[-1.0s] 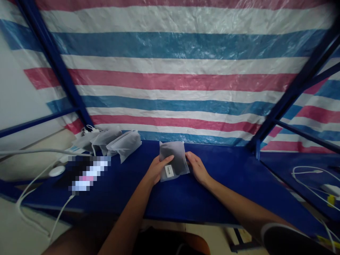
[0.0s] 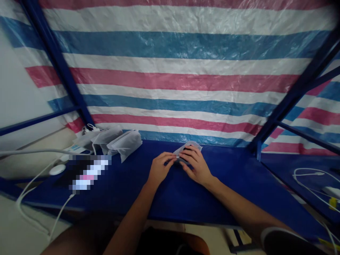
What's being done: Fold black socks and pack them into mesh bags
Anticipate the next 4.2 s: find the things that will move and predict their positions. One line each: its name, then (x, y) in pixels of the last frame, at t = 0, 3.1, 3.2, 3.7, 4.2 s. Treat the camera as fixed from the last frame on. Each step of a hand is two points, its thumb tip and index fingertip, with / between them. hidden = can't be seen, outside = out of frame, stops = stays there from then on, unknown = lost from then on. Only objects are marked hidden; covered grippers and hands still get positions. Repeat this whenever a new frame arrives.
translucent mesh bag: (186, 150) (141, 148) (141, 148) (135, 146) (130, 146)
translucent mesh bag: hidden (152, 178) (176, 170) (177, 155) (177, 154)
left hand: (176, 159)/(177, 158) (141, 198)/(142, 189) (165, 176)/(170, 174) (151, 151)/(148, 140) (167, 159)/(169, 152)
right hand: (184, 163)/(178, 156) (178, 174)/(178, 150) (180, 170)/(184, 143) (187, 154)/(187, 153) (187, 155)/(184, 154)

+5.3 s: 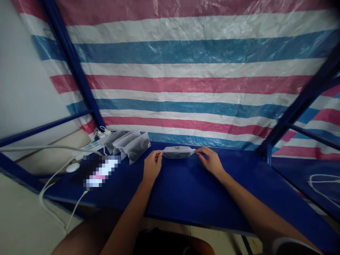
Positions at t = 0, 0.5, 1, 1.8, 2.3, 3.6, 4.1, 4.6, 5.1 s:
translucent mesh bag: (178, 152) (170, 146) (163, 142) (178, 149) (181, 148) (167, 157) (167, 165) (168, 170) (166, 170)
black sock with orange logo: hidden hidden hidden hidden (184, 154) (199, 150) (195, 152) (188, 156) (187, 157)
left hand: (162, 153)/(163, 153) (169, 160)/(174, 151) (186, 157)/(189, 158) (166, 146)/(168, 146) (173, 152)/(177, 151) (161, 154)/(163, 145) (175, 160)/(175, 156) (181, 166)/(178, 155) (179, 166)/(182, 158)
right hand: (198, 153)/(195, 152) (190, 157)/(189, 155) (192, 156)/(191, 159) (201, 151)/(197, 147) (193, 156)/(188, 154) (202, 148)/(198, 150) (196, 151)/(193, 151) (190, 157)/(186, 153) (188, 156)/(186, 153)

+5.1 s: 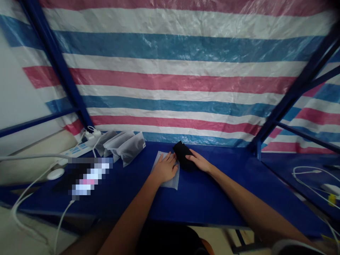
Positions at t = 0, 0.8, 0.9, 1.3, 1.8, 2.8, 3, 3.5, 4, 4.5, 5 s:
translucent mesh bag: (167, 171) (160, 162) (160, 162) (151, 164) stops
black sock with orange logo: (184, 157) (177, 183) (177, 187) (186, 152) (177, 147) (191, 153) (187, 182) (204, 194) (190, 187) (197, 182) (195, 176)
left hand: (176, 166)/(178, 157) (170, 163)/(174, 154) (172, 163)/(173, 154) (170, 154)/(170, 149) (172, 148)/(169, 141) (164, 152)/(167, 145) (160, 165)/(169, 160) (180, 187)/(186, 186) (176, 159)/(174, 165) (180, 167)/(182, 162) (192, 177)/(192, 169)
right hand: (186, 156)/(183, 153) (181, 186)/(181, 183) (180, 191)/(181, 187) (190, 150)/(188, 144) (190, 151)/(188, 152) (210, 157)/(209, 157) (221, 184)/(216, 181) (233, 186)/(223, 186) (222, 196)/(206, 177) (203, 155)/(199, 151) (201, 174)/(197, 159)

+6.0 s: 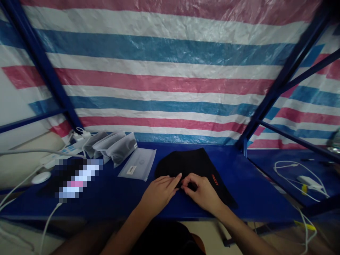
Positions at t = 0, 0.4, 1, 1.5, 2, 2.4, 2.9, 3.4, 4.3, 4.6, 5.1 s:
translucent mesh bag: (123, 148) (123, 148) (123, 148) (123, 148) (123, 148) (123, 148) (123, 148) (123, 148) (123, 148) (127, 145) (157, 146)
translucent mesh bag: (138, 164) (138, 164) (138, 164) (138, 164) (138, 164) (138, 164) (138, 164) (138, 164) (146, 181) (144, 182) (144, 182)
black sock with orange logo: (190, 172) (188, 172) (188, 174) (188, 176) (187, 176) (187, 177) (186, 179) (191, 181) (195, 185) (191, 185) (191, 185)
left hand: (176, 189)/(182, 176) (178, 191)/(187, 180) (180, 201)/(187, 185) (174, 203)/(182, 193) (182, 199)/(188, 193) (176, 204)/(182, 196) (184, 219)/(188, 202) (189, 190)/(184, 172) (152, 166)/(150, 160) (129, 140)/(129, 139) (162, 151)/(165, 150)
right hand: (185, 188)/(184, 189) (183, 203)/(188, 200) (193, 191)/(185, 202) (193, 199)/(189, 212) (193, 184)/(184, 204) (189, 201)/(178, 206) (204, 215)/(193, 196) (205, 200)/(196, 180) (189, 171)/(184, 163) (173, 150)/(171, 149) (172, 152)/(169, 151)

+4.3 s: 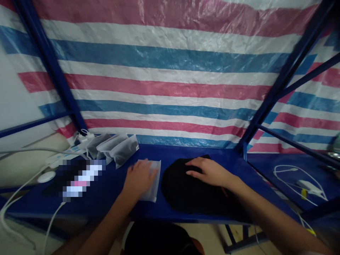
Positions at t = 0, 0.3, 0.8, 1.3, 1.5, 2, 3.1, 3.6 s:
translucent mesh bag: (125, 150) (130, 147) (159, 148) (164, 149) (164, 149) (169, 153) (144, 142) (160, 148)
black sock with orange logo: hidden hidden hidden hidden hidden (170, 152) (180, 147) (166, 157)
left hand: (153, 168)/(151, 162) (132, 142)/(131, 141) (163, 153)/(166, 152) (156, 151)/(157, 151) (149, 149)/(150, 150) (160, 150)/(160, 147) (140, 143)/(139, 144) (154, 148)/(155, 144)
right hand: (189, 173)/(185, 165) (174, 152)/(172, 152) (173, 154)/(170, 154) (179, 151)/(177, 151) (183, 148)/(181, 148) (172, 153)/(171, 146) (180, 147)/(179, 147) (171, 163)/(167, 152)

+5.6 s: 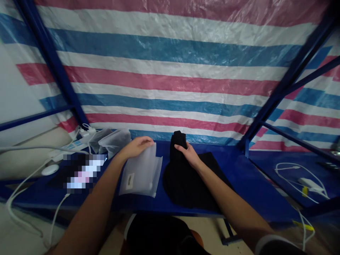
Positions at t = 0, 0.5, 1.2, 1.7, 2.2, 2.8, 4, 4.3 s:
translucent mesh bag: (139, 169) (145, 175) stops
translucent mesh bag: (116, 141) (116, 141) (116, 141) (116, 141) (116, 141) (120, 139) (149, 144) (159, 144)
black sock with orange logo: (178, 147) (174, 142) (198, 179) (202, 180) (201, 179) (197, 177) stops
left hand: (153, 143)/(152, 143) (170, 138)/(172, 136) (180, 152)/(176, 146) (181, 164)/(186, 160) (183, 200)/(190, 197) (119, 138)/(117, 134) (162, 149)/(165, 150) (146, 144)/(149, 144)
right hand: (176, 146)/(177, 142) (181, 144)/(185, 131) (214, 152)/(212, 146) (235, 161)/(232, 157) (239, 215)/(228, 204) (218, 178)/(212, 174) (165, 150)/(163, 151) (174, 143)/(172, 144)

